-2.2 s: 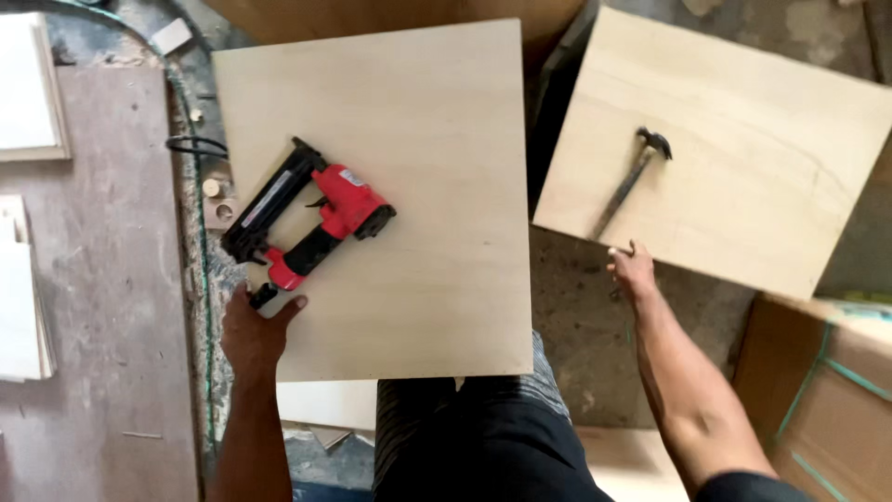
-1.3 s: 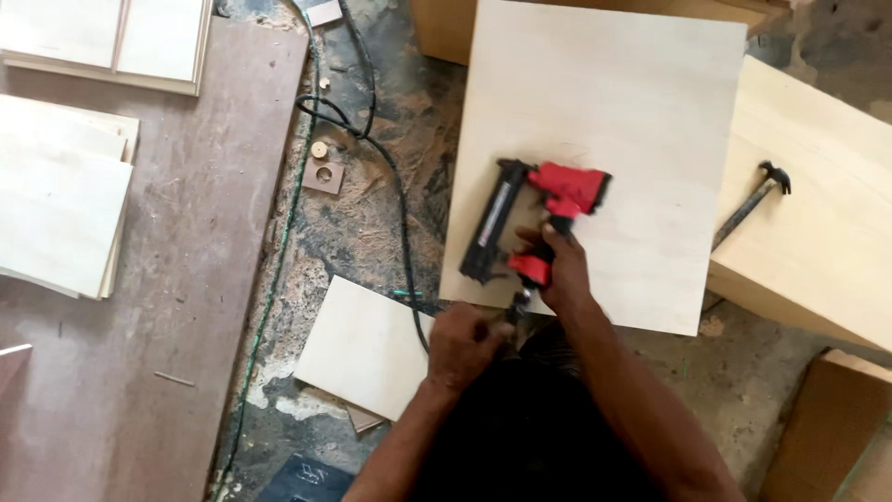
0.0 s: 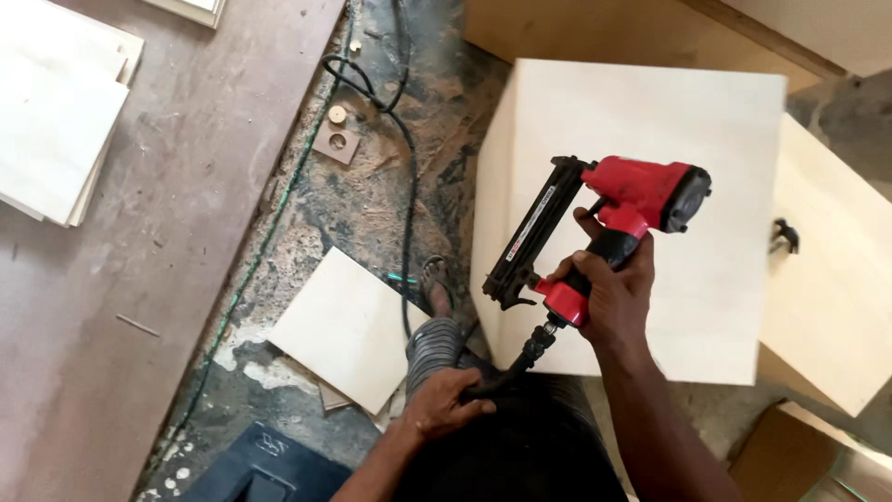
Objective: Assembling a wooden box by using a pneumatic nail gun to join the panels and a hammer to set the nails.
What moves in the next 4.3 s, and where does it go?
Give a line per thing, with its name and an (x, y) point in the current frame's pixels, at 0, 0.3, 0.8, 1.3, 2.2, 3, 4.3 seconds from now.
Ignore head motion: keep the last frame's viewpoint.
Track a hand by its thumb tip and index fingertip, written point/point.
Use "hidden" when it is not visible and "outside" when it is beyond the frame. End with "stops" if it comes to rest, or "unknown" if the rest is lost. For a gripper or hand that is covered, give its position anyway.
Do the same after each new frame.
red and black pneumatic nail gun: (602, 230) (575, 150) (561, 88) (560, 87) (564, 89) (564, 99) (557, 124)
left hand: (494, 404)/(466, 397) (485, 319)/(481, 319) (528, 105)/(523, 111) (531, 103)/(524, 106) (535, 109)/(528, 107) (535, 114)/(525, 109) (523, 137)/(516, 129)
right hand: (578, 256)/(604, 220) (523, 170)/(561, 130) (522, 111)/(544, 73) (523, 106)/(543, 68) (527, 114)/(546, 73) (525, 124)/(546, 84) (510, 152)/(533, 113)

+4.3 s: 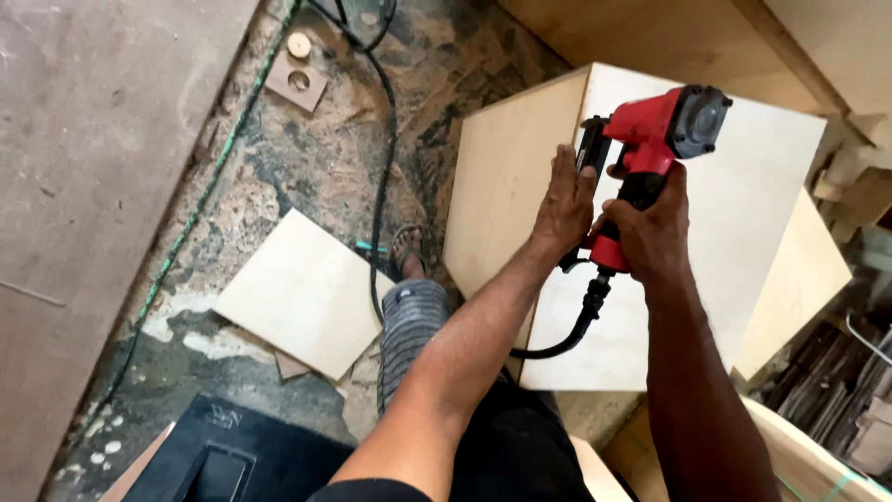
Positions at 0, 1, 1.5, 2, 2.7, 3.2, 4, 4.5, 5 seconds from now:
red and black pneumatic nail gun: (644, 170) (638, 196) (633, 210) (628, 227) (626, 243) (617, 257) (619, 265) (616, 274) (615, 281)
left hand: (587, 164)/(568, 143) (590, 195)/(571, 170) (584, 197)/(565, 174) (580, 216)/(563, 190) (576, 227)/(559, 200) (573, 238)/(556, 211) (572, 249)/(556, 219) (569, 253)/(552, 224) (566, 264)/(551, 233)
right hand: (604, 207)/(636, 167) (600, 227)/(631, 191) (599, 242)/(628, 207) (591, 257)/(620, 222) (587, 272)/(617, 239) (576, 282)/(610, 252) (579, 292)/(611, 255) (579, 299)/(611, 261) (578, 308)/(610, 270)

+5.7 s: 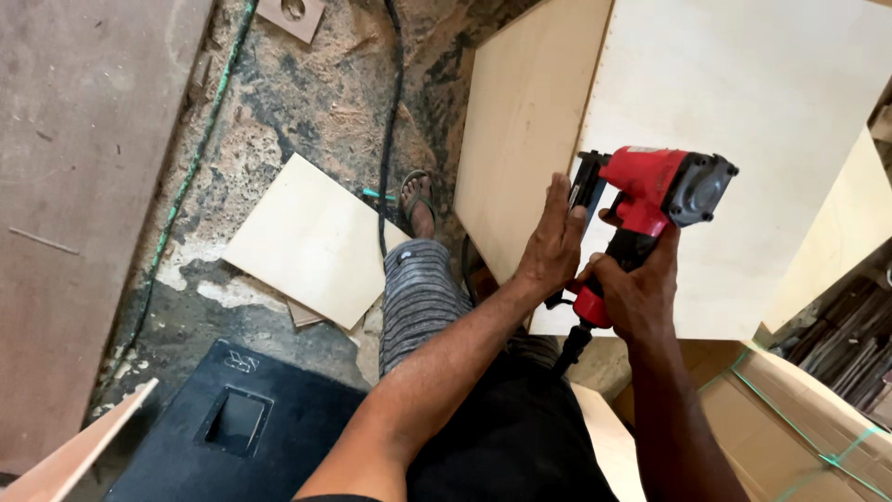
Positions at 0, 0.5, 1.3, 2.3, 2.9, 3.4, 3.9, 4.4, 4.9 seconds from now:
red and black pneumatic nail gun: (640, 223) (635, 229) (637, 247) (632, 260) (622, 281) (621, 292) (619, 302) (612, 313) (607, 326)
left hand: (583, 209)/(567, 178) (583, 216)/(566, 188) (585, 223)/(566, 192) (581, 239)/(563, 206) (575, 252)/(560, 219) (574, 264)/(558, 229) (574, 271)/(559, 237) (568, 283)/(553, 249) (564, 292)/(551, 255)
right hand: (593, 252)/(633, 210) (587, 258)/(629, 216) (593, 285)/(630, 240) (597, 291)/(629, 257) (579, 312)/(613, 275) (585, 319)/(614, 283) (580, 330)/(609, 293) (578, 341)/(609, 304) (573, 351)/(605, 317)

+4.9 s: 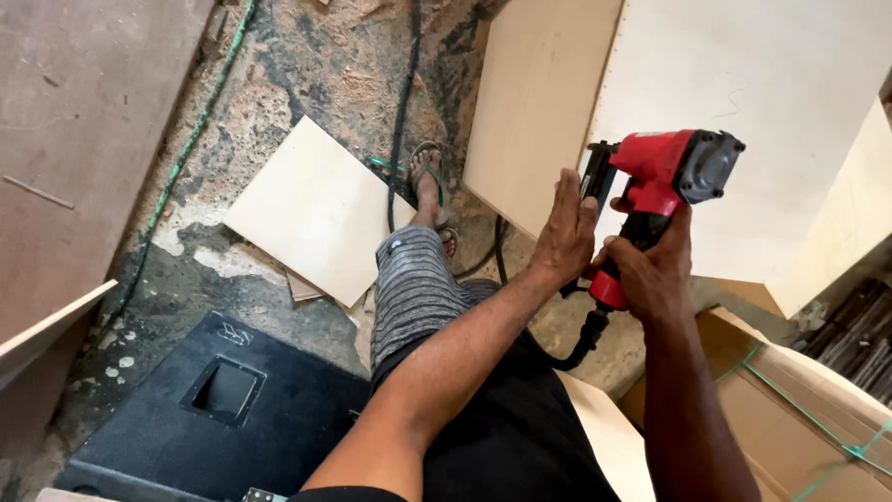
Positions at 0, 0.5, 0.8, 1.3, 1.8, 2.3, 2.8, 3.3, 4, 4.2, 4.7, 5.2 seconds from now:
red and black pneumatic nail gun: (649, 205) (643, 218) (641, 228) (637, 245) (631, 257) (630, 267) (626, 279) (622, 294) (619, 300) (619, 300) (617, 309) (619, 322)
left hand: (593, 200)/(577, 172) (590, 207)/(574, 180) (588, 218)/(571, 190) (583, 234)/(568, 204) (581, 243)/(565, 211) (579, 252)/(564, 218) (574, 260)/(559, 225) (574, 269)/(559, 234) (570, 279)/(558, 241) (568, 278)/(556, 241) (567, 283)/(554, 243) (569, 293)/(554, 253)
right hand: (611, 237)/(646, 198) (605, 248)/(638, 211) (612, 254)/(645, 220) (603, 273)/(637, 235) (601, 284)/(634, 249) (601, 294)/(633, 261) (591, 303)/(619, 273) (580, 311)/(609, 282) (589, 318)/(614, 290) (590, 321)/(619, 292) (585, 326)/(611, 296) (584, 341)/(614, 307)

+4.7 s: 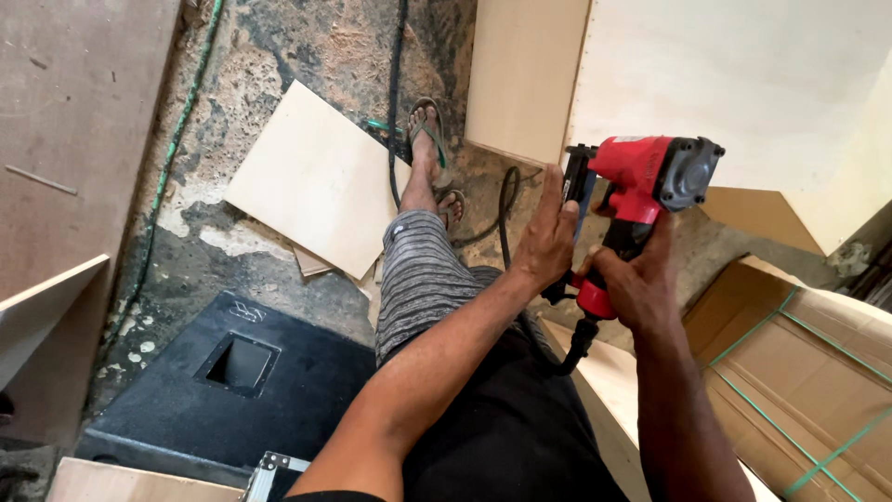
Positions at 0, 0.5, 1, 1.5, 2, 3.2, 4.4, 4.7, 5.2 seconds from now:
red and black pneumatic nail gun: (633, 213) (636, 230) (625, 226) (764, 237) (890, 27) outside stops
claw hammer: hidden hidden hidden hidden hidden (806, 85) outside outside outside
left hand: (575, 202)/(558, 163) (578, 213)/(559, 175) (571, 211)/(555, 176) (581, 192)/(573, 142) (575, 155)/(577, 146) unknown
right hand: (598, 242)/(625, 202) (598, 259)/(629, 216) (603, 253)/(629, 217) (707, 273)/(761, 239) (860, 61)/(889, 32) (751, 116)/(776, 111) outside outside outside

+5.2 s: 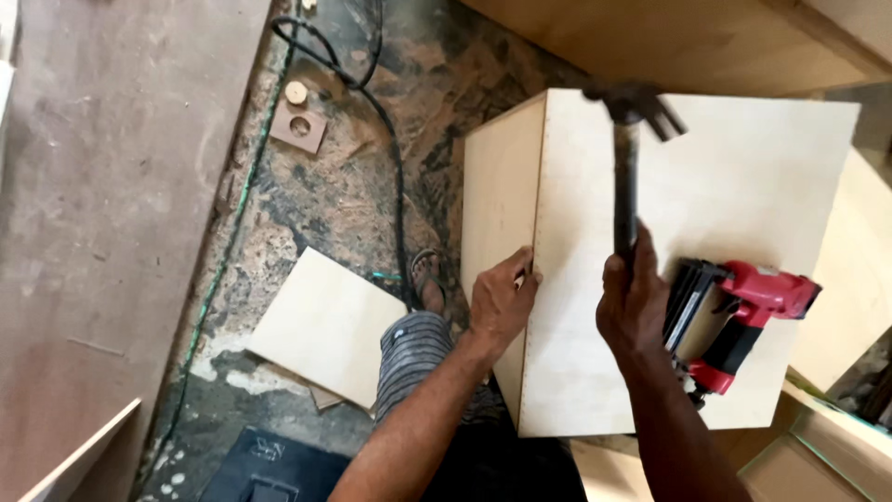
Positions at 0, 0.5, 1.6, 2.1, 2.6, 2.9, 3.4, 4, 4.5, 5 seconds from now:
claw hammer: (626, 181) (584, 187) (598, 208) (578, 222) (610, 249) (600, 247) (591, 252) (589, 274) (582, 276) (569, 281)
right hand: (609, 256)/(629, 220) (595, 256)/(604, 224) (596, 279)/(608, 248) (587, 285)/(596, 254) (594, 308)/(609, 277) (592, 307)/(604, 276) (591, 317)/(603, 286) (586, 331)/(598, 299) (586, 339)/(597, 309) (578, 345)/(587, 314)

